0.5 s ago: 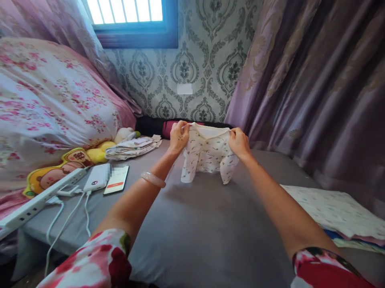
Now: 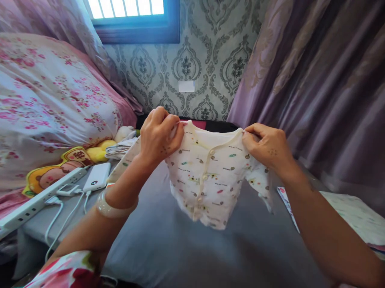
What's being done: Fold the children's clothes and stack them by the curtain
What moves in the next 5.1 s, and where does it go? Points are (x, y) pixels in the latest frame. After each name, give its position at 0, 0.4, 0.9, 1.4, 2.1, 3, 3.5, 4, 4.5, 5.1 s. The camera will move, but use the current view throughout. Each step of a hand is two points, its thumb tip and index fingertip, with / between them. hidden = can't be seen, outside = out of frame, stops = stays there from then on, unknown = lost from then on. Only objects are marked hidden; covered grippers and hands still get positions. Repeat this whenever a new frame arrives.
white patterned baby shirt: (206, 176) (202, 188) (200, 193) (200, 178) (205, 175) (198, 172) (199, 173) (202, 172) stops
left hand: (182, 124)/(178, 125) (191, 155)/(189, 157) (193, 162)/(190, 164) (193, 151)/(191, 153) (204, 158)/(205, 154) (225, 166)/(225, 161) (226, 165)/(224, 161) (231, 200)/(226, 196) (227, 194)/(225, 197) (216, 184)/(217, 182)
right hand: (244, 135)/(240, 136) (222, 160)/(221, 162) (216, 167)/(216, 168) (216, 156)/(216, 158) (229, 157)/(229, 164) (248, 168)/(250, 170) (255, 172)/(256, 173) (228, 172)/(224, 171) (228, 172)/(224, 171) (220, 172)/(217, 168)

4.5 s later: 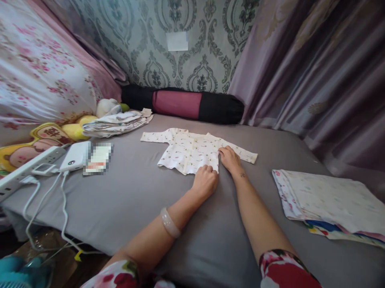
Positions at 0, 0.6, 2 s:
left hand: (216, 176)/(214, 178) (204, 166)/(207, 164) (167, 151)/(164, 152)
right hand: (221, 152)/(217, 151) (212, 152)/(210, 148) (189, 166)/(191, 157)

